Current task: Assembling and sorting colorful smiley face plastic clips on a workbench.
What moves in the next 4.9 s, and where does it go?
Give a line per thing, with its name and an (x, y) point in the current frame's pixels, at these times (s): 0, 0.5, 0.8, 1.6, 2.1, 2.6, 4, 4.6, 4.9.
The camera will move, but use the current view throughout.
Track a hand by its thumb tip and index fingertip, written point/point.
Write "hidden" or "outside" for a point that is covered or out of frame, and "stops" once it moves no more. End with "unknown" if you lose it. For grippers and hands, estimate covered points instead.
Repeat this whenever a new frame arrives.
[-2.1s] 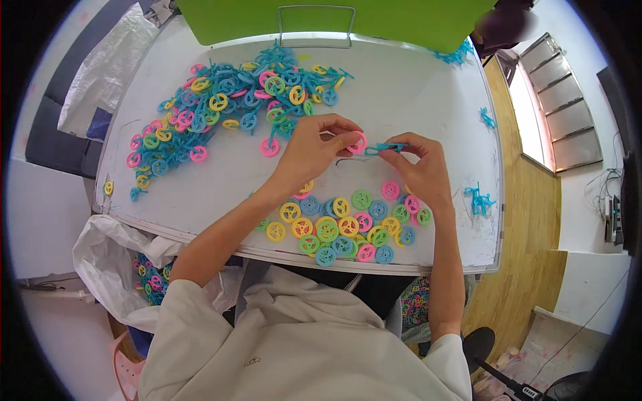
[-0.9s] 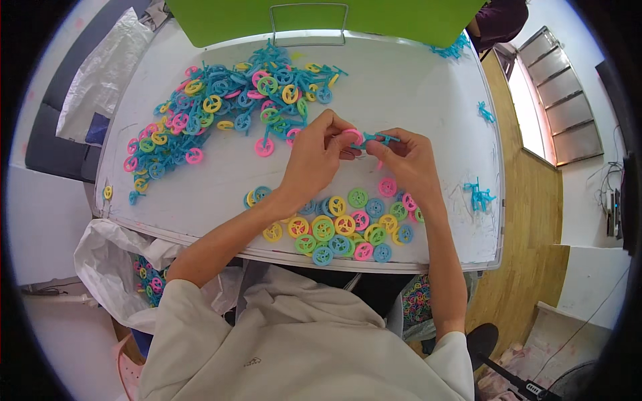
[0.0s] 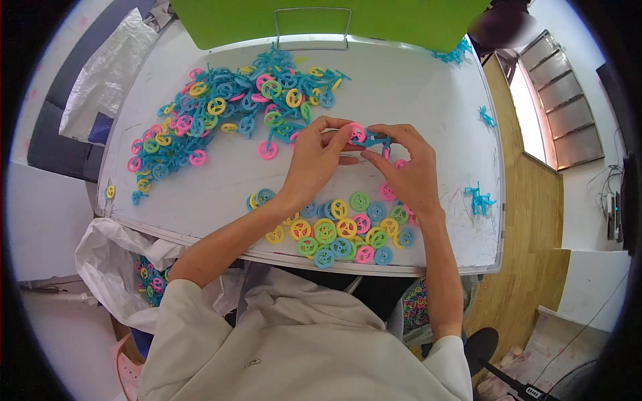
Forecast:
teal plastic toy frame: (377, 140) (376, 142) (375, 142) (376, 143) (386, 152) (316, 110) hidden hidden hidden
pink plastic wheel: (355, 133) (359, 134) (358, 137) (356, 138) (362, 138) (306, 100) stops
teal plastic toy frame: (478, 199) (478, 199) (478, 199) (478, 199) (478, 199) (478, 194) (378, 122) (376, 126) (375, 132)
pink plastic wheel: hidden hidden hidden hidden hidden (401, 170) (348, 120) (353, 125) (352, 127)
left hand: (351, 127)/(355, 127) (354, 131)/(358, 126) (353, 131)/(359, 127) (349, 133)/(354, 131) (353, 132)/(361, 128) (305, 102)/(311, 90) (348, 115)/(352, 120) (348, 118)/(351, 124) (352, 124)/(352, 126)
right hand: (374, 148)/(376, 131) (370, 153)/(374, 136) (371, 154)/(373, 139) (372, 150)/(379, 130) (379, 153)/(384, 136) (479, 197)/(489, 188) (377, 124)/(385, 121) (376, 128)/(383, 106) (365, 137)/(363, 124)

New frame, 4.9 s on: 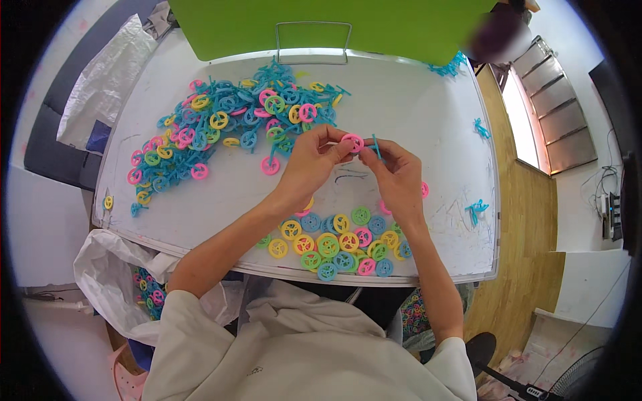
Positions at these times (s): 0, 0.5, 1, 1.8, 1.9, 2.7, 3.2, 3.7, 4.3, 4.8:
teal plastic toy frame: (374, 147) (380, 149) (376, 154) (374, 160) (374, 160) (365, 169) (400, 141) (382, 154) (379, 146) (380, 152)
pink plastic wheel: (352, 143) (355, 144) (352, 141) (361, 143) (360, 142) (372, 152) (417, 150) (398, 157) (391, 161) (381, 178)
pink plastic wheel: (385, 207) (385, 207) (385, 207) (385, 207) (385, 207) (385, 207) (367, 164) (354, 152) (356, 147) (361, 146)
left hand: (352, 140)/(352, 142) (353, 142)/(353, 146) (354, 141)/(353, 141) (355, 141)/(360, 131) (355, 142)/(360, 132) (362, 152)/(367, 146) (371, 169)/(365, 162) (357, 147)/(355, 150) (355, 143)/(355, 143) (354, 143)/(362, 136)
right hand: (364, 152)/(362, 140) (366, 152)/(363, 146) (366, 152)/(360, 146) (369, 151)/(368, 145) (370, 149)/(367, 145) (381, 157)/(375, 140) (404, 140)/(402, 140) (380, 158)/(384, 155) (376, 155)/(380, 141) (369, 160)/(372, 147)

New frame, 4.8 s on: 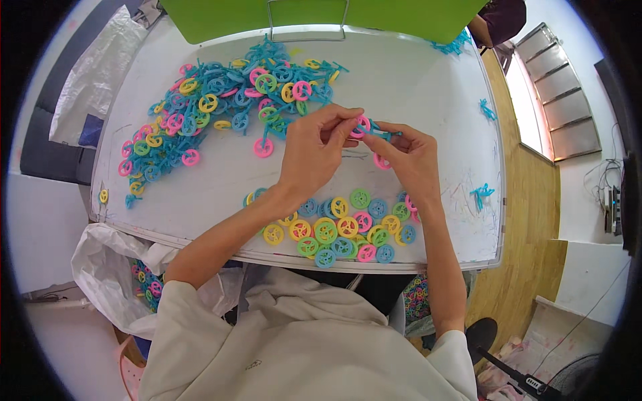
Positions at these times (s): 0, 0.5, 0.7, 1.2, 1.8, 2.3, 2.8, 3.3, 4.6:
teal plastic toy frame: (381, 131) (385, 128) (382, 122) (310, 82) hidden hidden hidden hidden hidden
pink plastic wheel: (382, 159) (386, 145) (382, 142) (315, 99) hidden hidden hidden hidden hidden
pink plastic wheel: (360, 125) (360, 125) (354, 116) (292, 69) (314, 88) stops
teal plastic toy frame: (481, 194) (481, 194) (481, 194) (481, 193) (480, 170) (428, 141) (382, 130) (389, 129) (374, 138)
pink plastic wheel: (425, 170) (425, 170) (425, 170) (425, 170) (425, 170) (385, 121) (350, 125) (356, 120) (353, 125)
left hand: (353, 122)/(361, 114) (356, 122)/(361, 113) (353, 114)/(354, 105) (297, 72)/(297, 61) (402, 138)/(412, 135) (388, 124)/(381, 121) (354, 120)/(350, 123) (360, 118)/(357, 116) (353, 123)/(353, 120)
right hand: (369, 140)/(373, 126) (375, 139)/(380, 119) (392, 136)/(394, 116) (475, 193)/(483, 185) (485, 164)/(480, 164) (423, 141)/(422, 137) (368, 129)/(368, 127) (381, 126)/(381, 116) (369, 137)/(369, 125)

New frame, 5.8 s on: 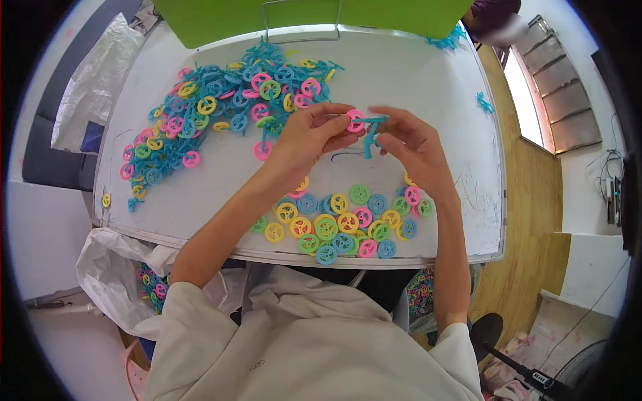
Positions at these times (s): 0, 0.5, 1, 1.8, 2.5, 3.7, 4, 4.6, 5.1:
teal plastic toy frame: (371, 129) (434, 105) (421, 106) (386, 129) (380, 132) (385, 127) (384, 123) (298, 79) hidden
pink plastic wheel: (355, 120) (434, 121) (424, 127) hidden hidden hidden hidden (304, 98) hidden
pink plastic wheel: (412, 195) (412, 195) (397, 191) (359, 128) (356, 129) (367, 123) (360, 120) (280, 70) (276, 79)
left hand: (347, 114)/(354, 111) (403, 162)/(403, 156) (397, 183)/(398, 172) (357, 121)/(359, 122) (356, 127)/(352, 126) (360, 120)/(366, 113) (356, 116)/(361, 107) (291, 70)/(284, 62) (290, 231)/(298, 184)
right hand: (383, 133)/(375, 109) (435, 105)/(427, 104) (422, 109)/(420, 106) (384, 135)/(383, 128) (375, 140)/(376, 137) (375, 132)/(378, 117) (379, 132)/(382, 115) (437, 172)/(436, 152) (485, 113)/(489, 104)

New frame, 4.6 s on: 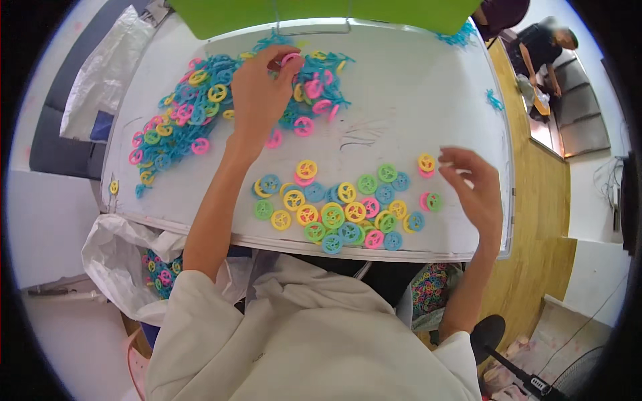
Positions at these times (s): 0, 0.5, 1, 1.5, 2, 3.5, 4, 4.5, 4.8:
teal plastic toy frame: (494, 99) (494, 99) (483, 118) (428, 106) (389, 124) (406, 111) (393, 122) (392, 121) (387, 125)
yellow plastic wheel: hidden hidden hidden (349, 177) hidden (338, 153) (354, 120) (361, 119) (360, 121)
pile of colorful plastic wheels: (341, 208) (341, 208) (374, 198) stops
left hand: (302, 61)/(295, 53) (296, 220)/(306, 172) (341, 224)/(361, 184) (336, 180)/(355, 165) (374, 126)/(381, 107) (342, 143)/(347, 131) (360, 111)/(360, 110) (366, 115)/(366, 113) (365, 117)/(364, 121)
right hand: (445, 166)/(445, 146) (495, 110)/(499, 102) (479, 118)/(485, 112) (439, 90)/(428, 84) (397, 113)/(388, 108) (408, 111)/(394, 106) (383, 125)/(377, 121) (380, 125)/(378, 120) (374, 130)/(373, 124)

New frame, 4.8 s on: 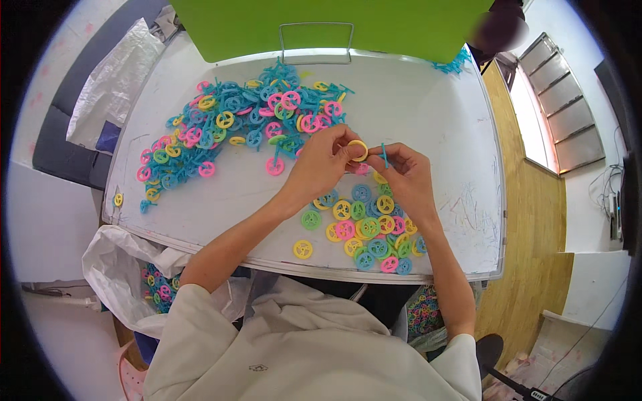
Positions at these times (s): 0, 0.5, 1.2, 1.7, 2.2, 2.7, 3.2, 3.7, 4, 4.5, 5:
teal plastic toy frame: (382, 155) (376, 157) (373, 154) (409, 139) (396, 149) (387, 154) (389, 145) (390, 145) (385, 148) hidden hidden
yellow plastic wheel: (357, 150) (359, 144) (364, 143) (415, 152) (414, 157) (403, 160) (404, 160) (400, 161) (385, 167) (304, 114) (304, 114)
yellow plastic wheel: (380, 176) (380, 176) (380, 176) (383, 174) (369, 150) (364, 154) (369, 145) (369, 144) (360, 145) hidden hidden
left hand: (362, 147)/(361, 150) (360, 138)/(359, 143) (359, 136)/(364, 131) (380, 169)/(385, 153) (369, 145)/(368, 146) (365, 155)/(365, 150) (364, 142)/(372, 136) (363, 144)/(370, 134) (367, 146)/(369, 136) (291, 95)/(296, 85) (153, 135)/(150, 113)
right hand: (370, 159)/(370, 153) (376, 158)/(375, 145) (379, 154)/(378, 144) (411, 137)/(404, 130) (393, 152)/(396, 147) (380, 160)/(384, 152) (382, 153)/(388, 135) (381, 151)/(390, 139) (386, 155)/(390, 136) (410, 152)/(409, 132) (308, 104)/(332, 62)

